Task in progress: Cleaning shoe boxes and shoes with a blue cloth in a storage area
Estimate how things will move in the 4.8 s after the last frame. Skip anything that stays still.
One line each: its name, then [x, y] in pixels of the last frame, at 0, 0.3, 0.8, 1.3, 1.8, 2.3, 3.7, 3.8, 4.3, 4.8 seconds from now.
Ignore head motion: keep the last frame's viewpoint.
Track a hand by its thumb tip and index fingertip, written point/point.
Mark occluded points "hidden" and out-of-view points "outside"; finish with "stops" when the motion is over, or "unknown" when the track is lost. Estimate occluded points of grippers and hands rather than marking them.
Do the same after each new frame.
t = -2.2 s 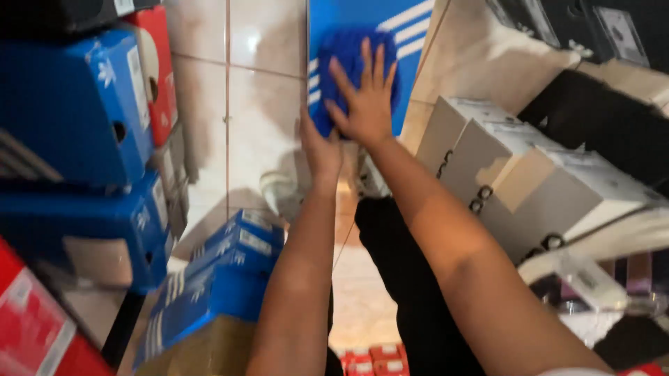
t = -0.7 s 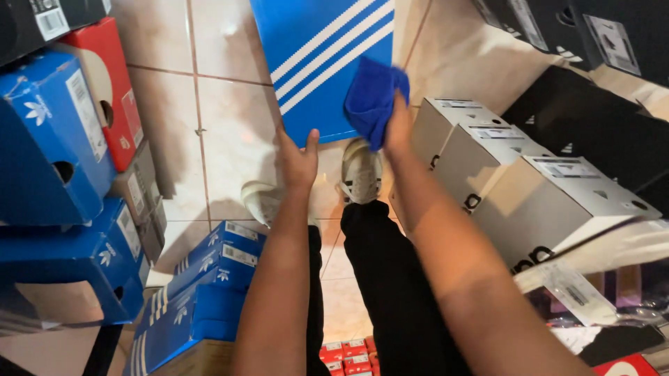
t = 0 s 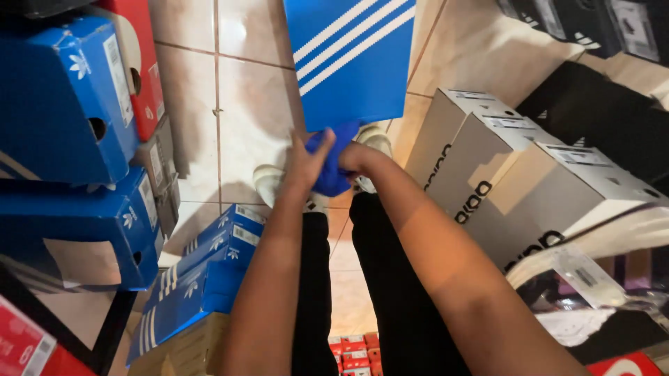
blue cleaning cloth: [334, 159] [273, 115] [295, 1] [303, 18] [472, 33] [442, 116] [269, 69] [276, 77] [250, 116] [317, 315]
blue Adidas shoe box: [350, 44] [350, 39] [362, 39] [362, 48] [397, 72] [414, 80] [333, 60] [339, 65] [328, 90] [435, 334]
left hand: [335, 129]/[308, 127] [265, 117]/[250, 111] outside [294, 15]/outside [454, 88]/[471, 44] [425, 157]/[440, 142] [277, 71]/[215, 46] [283, 76]/[249, 56] [281, 128]/[251, 114] [347, 360]/[315, 289]
right hand: [333, 161]/[335, 166] [355, 82]/[404, 40] [357, 101]/[426, 31] [355, 100]/[428, 30] [484, 108]/[474, 83] [504, 114]/[486, 93] [366, 67]/[378, 64] [359, 77]/[371, 69] [364, 106]/[379, 82] outside/[507, 337]

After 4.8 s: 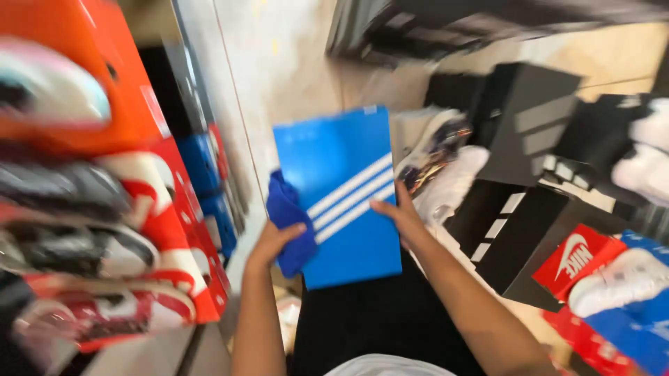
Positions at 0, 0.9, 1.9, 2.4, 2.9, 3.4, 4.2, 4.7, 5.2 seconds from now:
blue cleaning cloth: [290, 221] [500, 347] outside outside outside outside outside outside outside
blue Adidas shoe box: [340, 196] [531, 368] outside outside outside outside stops
small white sneaker: [619, 284] [619, 284] [619, 284] [619, 284] [619, 284] [619, 284] [619, 284] [564, 263] [583, 308]
left hand: [309, 235]/[291, 215] [515, 368]/[501, 331] outside outside outside outside outside [613, 346]/[606, 318] outside/[632, 368]
right hand: [366, 210]/[381, 183] outside outside outside outside outside outside outside outside

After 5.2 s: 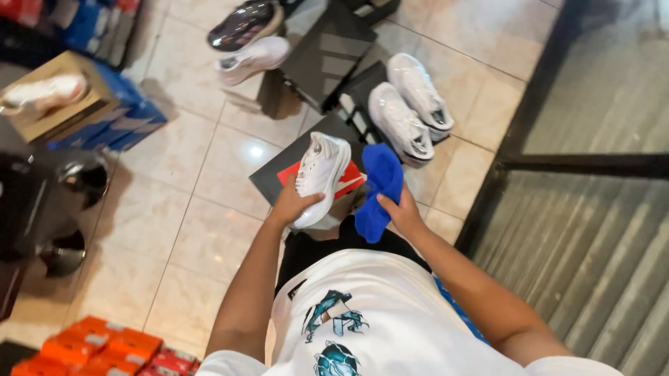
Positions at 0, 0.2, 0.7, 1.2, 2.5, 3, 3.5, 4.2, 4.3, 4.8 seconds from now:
blue cleaning cloth: [378, 190] [323, 164] [280, 171] [254, 196] [271, 195] [333, 128] [335, 173] [316, 153] [322, 179] [355, 202]
small white sneaker: [319, 178] [307, 192] [288, 187] [286, 166] [297, 177] [291, 193] [271, 165] [273, 219] [268, 237] [298, 228]
left hand: [324, 195]/[303, 177] [326, 202]/[295, 172] [305, 204]/[273, 170] [273, 190]/[264, 162] [300, 193]/[280, 164] [272, 212]/[260, 166] [281, 192]/[233, 151] [268, 205]/[287, 177] [265, 205]/[289, 196] [268, 229]/[272, 216]
right hand: [375, 199]/[382, 174] [322, 186]/[326, 156] [290, 205]/[284, 170] [282, 236]/[265, 196] [279, 190]/[263, 156] [326, 149]/[320, 134] [323, 195]/[319, 170] [304, 184]/[319, 139] [311, 201]/[324, 153] [342, 219]/[354, 204]

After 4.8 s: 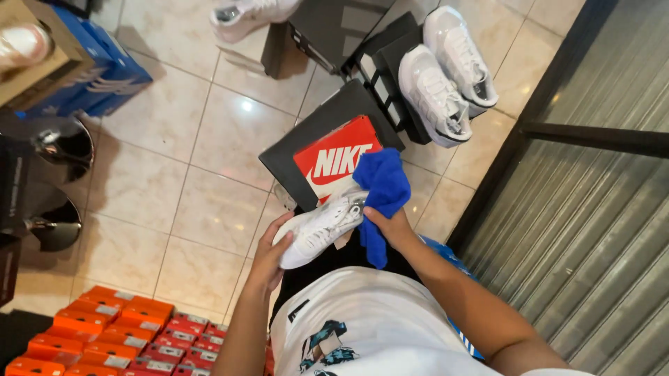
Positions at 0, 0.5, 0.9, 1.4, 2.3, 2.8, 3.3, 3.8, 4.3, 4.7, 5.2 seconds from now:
blue cleaning cloth: [380, 193] [319, 152] [354, 135] [394, 150] [417, 165] [390, 206] [425, 297] outside outside outside outside
small white sneaker: [319, 228] [270, 214] [257, 197] [293, 167] [328, 119] stops
small red Nike shoe box: [339, 162] [339, 162] [339, 162] [353, 165] [361, 178] [342, 243] [371, 320] [431, 310] outside outside [473, 341]
left hand: [287, 233]/[287, 215] [245, 233]/[246, 219] [232, 214]/[234, 202] [267, 177]/[265, 170] [342, 199]/[306, 153] [309, 246]/[297, 176] [326, 274]/[364, 214] [386, 258]/[397, 241] [467, 334]/[460, 314] [473, 326]/[465, 322] [419, 317]/[421, 251]
right hand: [367, 214]/[378, 193] [322, 179]/[312, 146] [344, 159]/[367, 111] [384, 161]/[395, 137] [389, 188]/[424, 154] [369, 196]/[386, 196] [423, 320]/[419, 294] outside [464, 360]/[489, 371] outside outside

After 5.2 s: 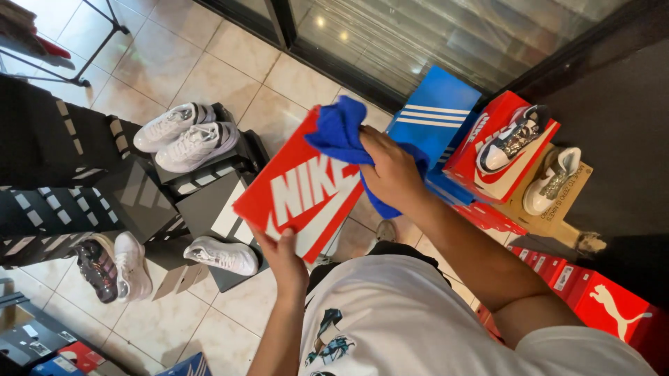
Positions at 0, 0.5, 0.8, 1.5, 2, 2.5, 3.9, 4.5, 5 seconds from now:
blue cleaning cloth: [350, 136] [262, 199] [318, 174] [436, 168] [460, 129] [441, 121] [325, 210] [228, 174] [295, 134]
small white sneaker: [222, 255] [222, 255] [222, 255] [222, 255] [222, 255] [222, 255] [224, 251] [257, 223] [266, 172]
small red Nike shoe box: [305, 188] [331, 228] [330, 232] [391, 131] [432, 82] [436, 90] [424, 121] stops
left hand: [291, 228]/[249, 216] [310, 249]/[282, 212] [282, 241]/[266, 194] [358, 135]/[353, 137] [418, 98]/[409, 104] [419, 110]/[400, 117] [239, 244]/[225, 258] [273, 222]/[248, 200] [255, 196]/[238, 163]
right hand: [358, 161]/[350, 133] [280, 207]/[271, 190] [321, 188]/[321, 173] [446, 145]/[452, 147] [457, 115]/[464, 115] [443, 110]/[449, 109] [327, 199]/[324, 190] [242, 175]/[229, 149] [297, 171]/[290, 137]

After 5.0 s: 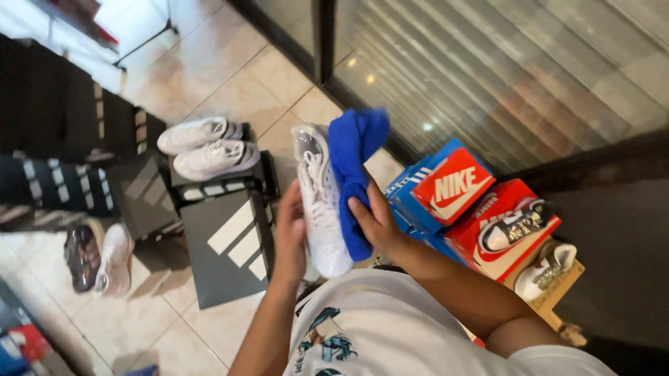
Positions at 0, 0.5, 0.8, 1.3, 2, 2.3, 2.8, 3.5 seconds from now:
blue cleaning cloth: [353, 172] [307, 219] [329, 157] [365, 237] [328, 225] [342, 215] [324, 259] [442, 238]
small white sneaker: [322, 202] [302, 179] [332, 213] [324, 189] [295, 225] [305, 213] [349, 206] [428, 181]
left hand: [303, 221]/[290, 181] [304, 222]/[304, 198] [341, 232]/[314, 196] [311, 208]/[293, 175] [284, 222]/[298, 206] [274, 205]/[306, 199] [322, 192]/[344, 189] [425, 201]/[417, 160]
right hand: [345, 207]/[348, 173] [321, 257]/[307, 231] [357, 179]/[350, 139] [353, 250]/[357, 218] [338, 268]/[333, 239] [342, 258]/[336, 219] [342, 299]/[333, 274] [444, 240]/[445, 229]

